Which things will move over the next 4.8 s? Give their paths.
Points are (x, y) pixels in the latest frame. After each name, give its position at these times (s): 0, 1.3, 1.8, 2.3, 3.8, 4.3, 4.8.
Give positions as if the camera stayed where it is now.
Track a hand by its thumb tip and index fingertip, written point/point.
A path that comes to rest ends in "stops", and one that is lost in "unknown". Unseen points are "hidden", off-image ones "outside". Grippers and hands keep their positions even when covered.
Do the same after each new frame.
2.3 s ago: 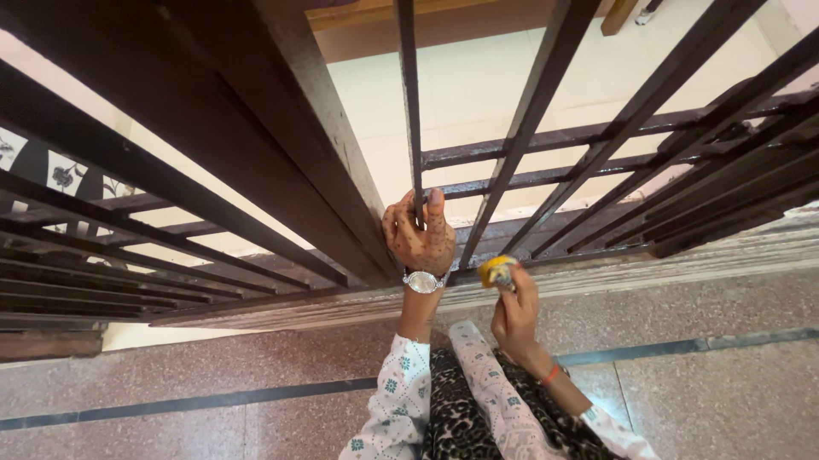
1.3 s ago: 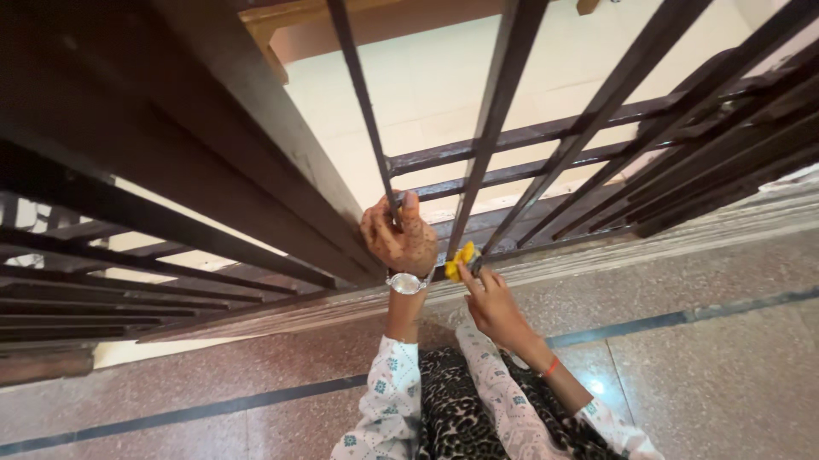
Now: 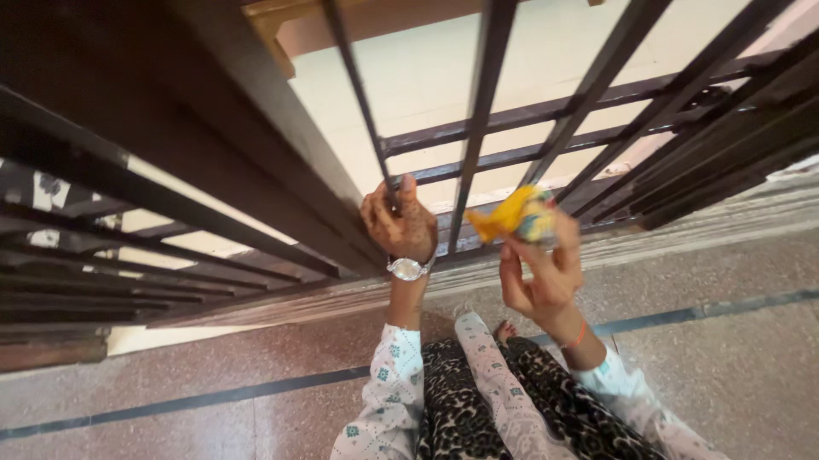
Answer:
yellow patterned cloth: (516, 216) (566, 158) (495, 237) (478, 194) (483, 250) (455, 231) hidden
right hand: (504, 244)/(502, 233) (531, 163)/(564, 154) (490, 245)/(495, 233) (457, 212)/(466, 189) (471, 263)/(476, 250) (462, 258)/(459, 243) (435, 294)/(426, 268)

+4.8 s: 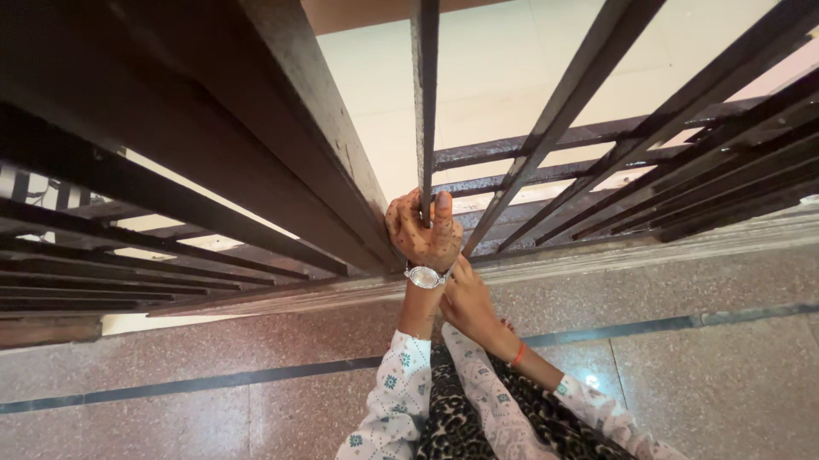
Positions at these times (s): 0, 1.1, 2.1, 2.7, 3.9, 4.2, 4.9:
yellow patterned cloth: hidden (478, 235) (553, 207) (494, 249) (472, 269) (583, 238) (511, 235)
left hand: (435, 202)/(444, 188) (436, 196)/(428, 184) (422, 199)/(424, 188) (425, 201)/(429, 193) (441, 207)/(449, 195) stops
right hand: (444, 296)/(437, 269) (456, 253)/(473, 232) (532, 231)/(551, 205) (502, 268)/(482, 254) (473, 290)/(460, 276) (569, 243)/(587, 235) (494, 244)/(488, 240)

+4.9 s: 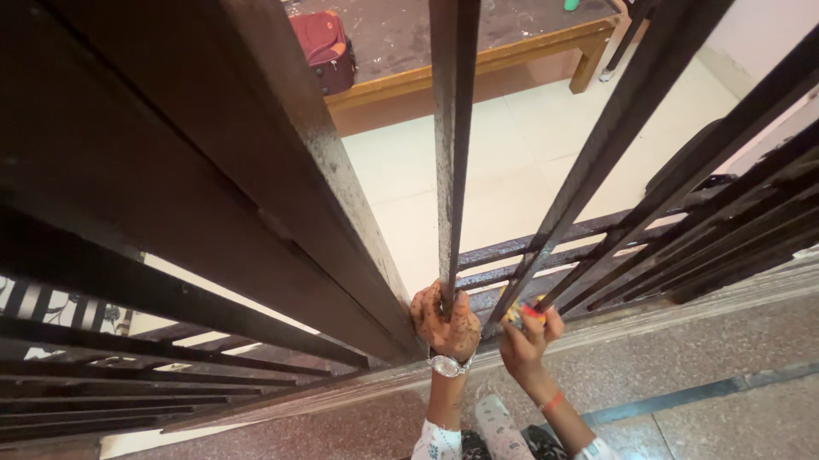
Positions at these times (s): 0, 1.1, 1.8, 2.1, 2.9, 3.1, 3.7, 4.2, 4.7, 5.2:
yellow patterned cloth: (526, 313) (490, 331) (588, 281) (543, 308) (538, 313) (512, 285) (487, 340) (621, 297) (543, 296) (527, 334)
left hand: (457, 297)/(463, 290) (464, 294)/(464, 289) (458, 299)/(466, 294) (456, 302)/(463, 294) (460, 307)/(462, 282) stops
right hand: (510, 323)/(503, 320) (477, 347)/(480, 332) (533, 292)/(575, 280) (514, 316)/(532, 299) (523, 344)/(531, 304) (471, 298)/(481, 282) (487, 361)/(480, 338) (576, 310)/(600, 284) (516, 301)/(537, 291) (531, 351)/(519, 323)

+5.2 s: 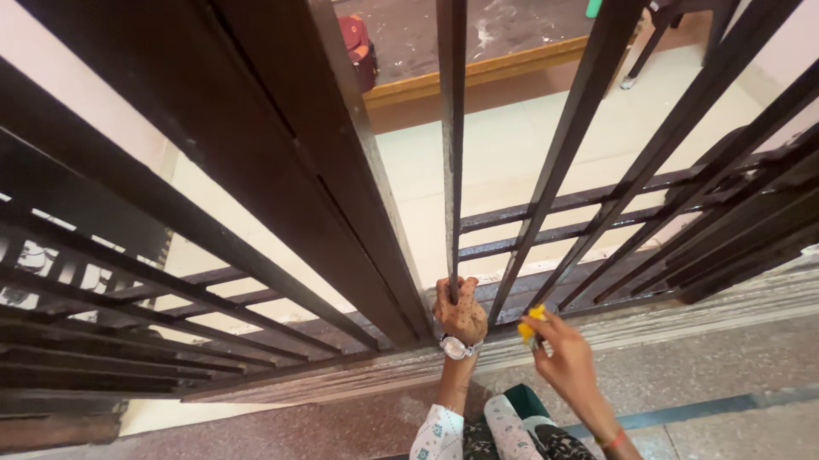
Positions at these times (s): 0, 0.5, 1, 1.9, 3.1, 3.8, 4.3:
yellow patterned cloth: (532, 325) (514, 272) (503, 308) (588, 256) (506, 312) (619, 262) (526, 304)
left hand: (471, 294)/(475, 277) (473, 292)/(473, 283) (476, 293)/(472, 276) (464, 295)/(470, 271) (462, 292)/(459, 279) (456, 291)/(445, 275) (453, 294)/(443, 276)
right hand: (536, 342)/(524, 314) (490, 297)/(501, 263) (490, 332)/(489, 306) (559, 259)/(577, 252) (494, 316)/(489, 306) (592, 267)/(613, 260) (525, 310)/(529, 292)

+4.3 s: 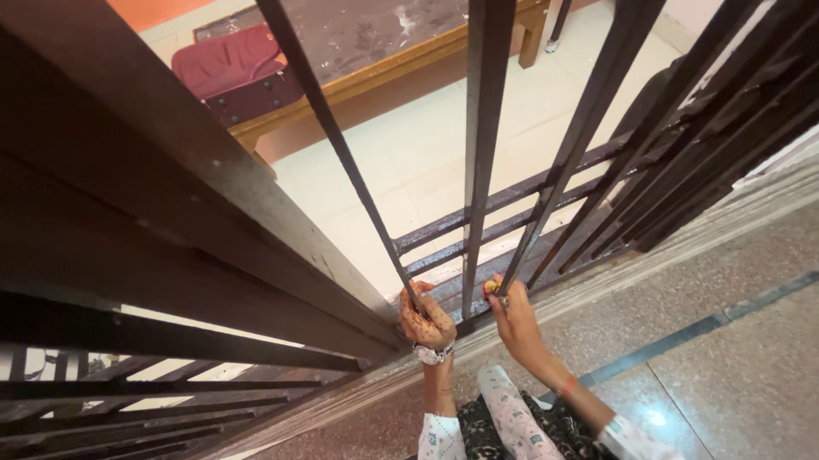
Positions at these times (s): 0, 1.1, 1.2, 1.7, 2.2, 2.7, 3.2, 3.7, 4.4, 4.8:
yellow patterned cloth: (494, 290) (473, 317) (477, 340) (534, 247) (508, 308) (478, 283) (475, 323) (561, 226) (491, 302) (464, 306)
right hand: (494, 296)/(494, 277) (470, 347)/(458, 330) (493, 352)/(471, 327) (505, 250)/(538, 237) (519, 311)/(511, 301) (452, 289)/(488, 259) (489, 333)/(478, 309) (535, 243)/(554, 234) (486, 322)/(500, 314) (452, 319)/(464, 308)

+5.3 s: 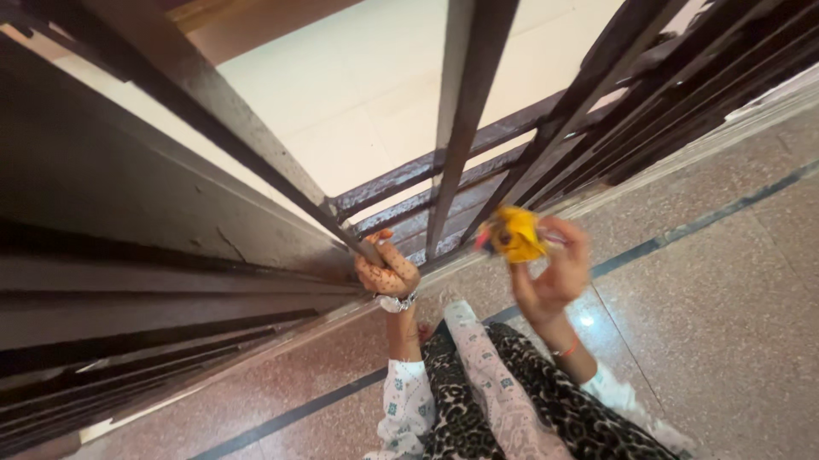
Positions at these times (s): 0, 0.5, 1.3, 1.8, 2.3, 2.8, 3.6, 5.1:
yellow patterned cloth: (514, 235) (480, 238) (461, 246) (435, 238) (433, 238) (440, 238) (486, 258) (474, 239)
left hand: (379, 244)/(368, 238) (391, 244)/(383, 232) (388, 246)/(365, 235) (384, 243)/(377, 236) (377, 246)/(374, 233) (379, 248)/(363, 237) stops
right hand: (513, 244)/(535, 229) (479, 240)/(473, 241) (462, 275)/(445, 255) (452, 275)/(438, 252) (462, 283)/(438, 253) (457, 287)/(442, 251) (519, 273)/(509, 256) (467, 262)/(474, 234)

